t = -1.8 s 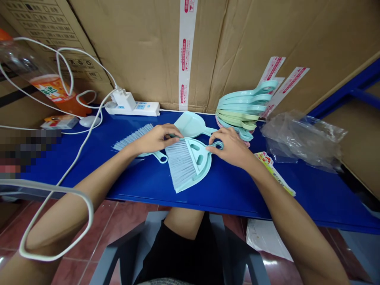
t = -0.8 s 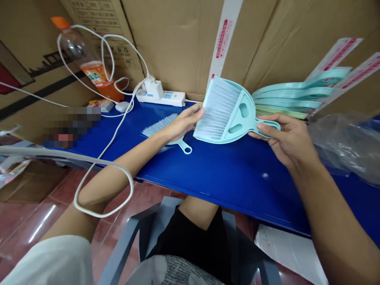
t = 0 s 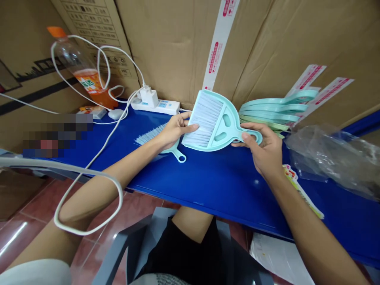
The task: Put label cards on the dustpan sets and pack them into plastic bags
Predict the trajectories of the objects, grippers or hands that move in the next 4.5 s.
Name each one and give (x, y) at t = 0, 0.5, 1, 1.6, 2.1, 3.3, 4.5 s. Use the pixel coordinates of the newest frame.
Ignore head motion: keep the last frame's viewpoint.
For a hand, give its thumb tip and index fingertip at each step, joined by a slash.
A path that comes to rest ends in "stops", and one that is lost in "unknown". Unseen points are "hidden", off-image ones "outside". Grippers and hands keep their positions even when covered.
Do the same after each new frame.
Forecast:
light blue dustpan and brush set: (215, 123) (288, 67) (270, 95) stops
light blue hand brush: (156, 139) (156, 139) (156, 139) (156, 139) (160, 148) (213, 130) (205, 144)
light blue dustpan: (210, 128) (210, 128) (210, 128) (210, 128) (207, 130) (198, 154) (206, 147)
left hand: (201, 127)/(201, 119) (194, 112)/(199, 112) (194, 119)/(195, 112) (184, 140)/(187, 131) (173, 153)/(176, 141) (197, 122)/(196, 118) (193, 125)/(188, 125)
right hand: (238, 133)/(241, 125) (312, 73)/(330, 63) (290, 90)/(301, 89) (330, 72)/(348, 57) (228, 148)/(218, 143) (235, 138)/(232, 136) (224, 147)/(225, 144)

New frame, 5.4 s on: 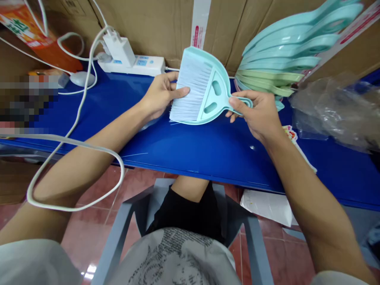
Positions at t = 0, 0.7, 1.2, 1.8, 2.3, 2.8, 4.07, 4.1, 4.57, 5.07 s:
light blue hand brush: (203, 93) (201, 92) (202, 87) (272, 15) outside (293, 9) (199, 61) (199, 60) (203, 60) (200, 58)
light blue dustpan: (208, 85) (207, 88) (207, 83) (273, 21) outside (292, 18) (198, 69) (199, 68) (202, 66) (200, 64)
stack of light blue dustpan sets: (282, 51) (282, 51) (282, 51) (282, 51) (282, 51) (282, 51) (200, 83) (201, 82) (200, 80) (198, 76)
left hand: (195, 87)/(191, 80) (194, 85)/(190, 79) (193, 83)/(190, 77) (179, 61)/(193, 75) (192, 90)/(195, 86) (196, 98)/(196, 97) (179, 57)/(186, 64) (184, 64)/(187, 64) (194, 83)/(187, 49) (195, 86)/(188, 52)

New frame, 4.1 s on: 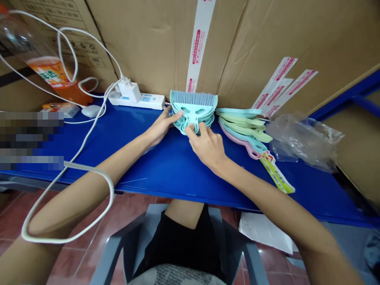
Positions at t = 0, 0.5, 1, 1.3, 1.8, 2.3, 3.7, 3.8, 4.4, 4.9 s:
stack of green, blue and pink dustpan sets: (242, 131) (242, 131) (242, 131) (242, 131) (235, 125) (230, 122) (232, 122) (232, 122) (232, 122) (229, 119)
light blue dustpan and brush set: (239, 112) (239, 112) (239, 112) (239, 112) (233, 110) (233, 107) (241, 95) (235, 104) (199, 155) (202, 168)
left hand: (182, 108)/(183, 104) (189, 120)/(183, 95) (190, 122)/(184, 97) (200, 141)/(188, 101) (195, 144)/(187, 103) (194, 146)/(187, 104) (190, 144)/(187, 108) (190, 139)/(186, 104) (196, 143)/(199, 120) (204, 153)/(208, 146)
right hand: (196, 132)/(188, 128) (188, 133)/(190, 116) (189, 143)/(190, 114) (241, 140)/(250, 112) (232, 136)/(242, 105) (220, 130)/(226, 100) (252, 94)/(247, 93) unknown

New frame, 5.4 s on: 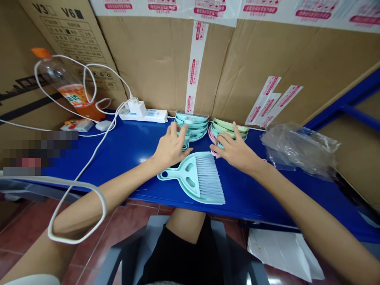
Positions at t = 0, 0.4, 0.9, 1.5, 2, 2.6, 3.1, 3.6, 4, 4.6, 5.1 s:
light blue hand brush: (192, 118) (193, 119) (195, 121) (187, 115) (189, 122) (189, 119) (184, 121) (179, 118) stops
light blue dustpan: (192, 121) (193, 122) (193, 124) (190, 125) (188, 125) (187, 123) (183, 124) (177, 121) (180, 124) stops
stack of light blue dustpan sets: (192, 128) (191, 130) (189, 131) (182, 130) (183, 131) (181, 128) (177, 129) (171, 126) (174, 128) (169, 126) (169, 126)
stack of green, blue and pink dustpan sets: (229, 133) (234, 134) (239, 134) (236, 133) (241, 134) (245, 136) (244, 136) (244, 136) (233, 135) (239, 135) (227, 133)
left hand: (190, 147)/(188, 127) (172, 149)/(183, 131) (167, 146)/(176, 132) (169, 143)/(181, 117) (165, 137)/(172, 126) (163, 136)/(168, 122) (166, 140)/(167, 119) (162, 136)/(162, 117) (167, 129)/(163, 105) (228, 135)/(230, 132) (214, 126)/(218, 121)
right hand: (218, 149)/(212, 146) (220, 152)/(215, 149) (208, 143)/(207, 134) (181, 130)/(182, 118) (214, 144)/(204, 140) (208, 134)/(207, 134) (208, 133)/(201, 126) (204, 133)/(191, 122) (251, 146)/(248, 132) (262, 147)/(251, 134) (236, 128)/(231, 113)

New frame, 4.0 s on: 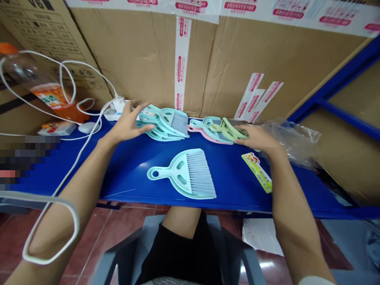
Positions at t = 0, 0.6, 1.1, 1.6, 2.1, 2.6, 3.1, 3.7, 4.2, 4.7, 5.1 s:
stack of light blue dustpan sets: (163, 126) (153, 123) stops
stack of green, blue and pink dustpan sets: (223, 131) (228, 130) (216, 128) (215, 127) (218, 128) stops
yellow-green label card: (257, 172) (257, 172) (257, 172) (257, 172) (257, 172) (256, 171) (256, 169) (252, 153) (200, 169) stops
left hand: (156, 127)/(151, 103) (217, 130)/(219, 127) (203, 122)/(208, 118) (206, 124)/(212, 113) (193, 172)/(207, 157) (189, 154)/(195, 146) (186, 145)/(190, 145) (185, 144)/(190, 146) (186, 144)/(190, 146) (188, 148)/(193, 150) (191, 161)/(196, 162)
right hand: (239, 140)/(236, 127) (249, 140)/(239, 128) (224, 123)/(218, 109) (219, 125)/(222, 113) (251, 134)/(247, 129) (257, 167)/(258, 166) (248, 166)/(252, 159) (249, 156)/(259, 147) (199, 165)/(200, 144) (206, 155)/(207, 145) (243, 130)/(242, 127)

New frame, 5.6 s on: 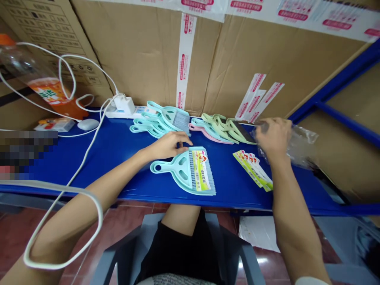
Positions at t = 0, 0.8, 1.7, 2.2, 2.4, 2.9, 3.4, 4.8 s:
light blue dustpan and brush set: (189, 170) (189, 170) (189, 170) (189, 170) (189, 170) (189, 170) (189, 170) (206, 166)
yellow-green label card: (202, 170) (202, 170) (202, 170) (202, 170) (202, 170) (202, 170) (202, 170) (219, 172)
clear plastic bag: (294, 141) (230, 118) (207, 139) (217, 134) (216, 128) (209, 133) (202, 129) (138, 187)
left hand: (188, 149)/(193, 147) (187, 133)/(188, 107) (188, 138)/(185, 128) (185, 133)/(183, 132) (185, 130)/(183, 130) (187, 129)/(185, 132) (188, 128)/(188, 129) (167, 174)/(164, 171)
right hand: (256, 127)/(258, 122) (256, 120)/(242, 120) (237, 123)/(235, 119) (223, 133)/(206, 129) (237, 122)/(213, 120) (222, 131)/(221, 134) (219, 131)/(210, 142) (183, 161)/(179, 157)

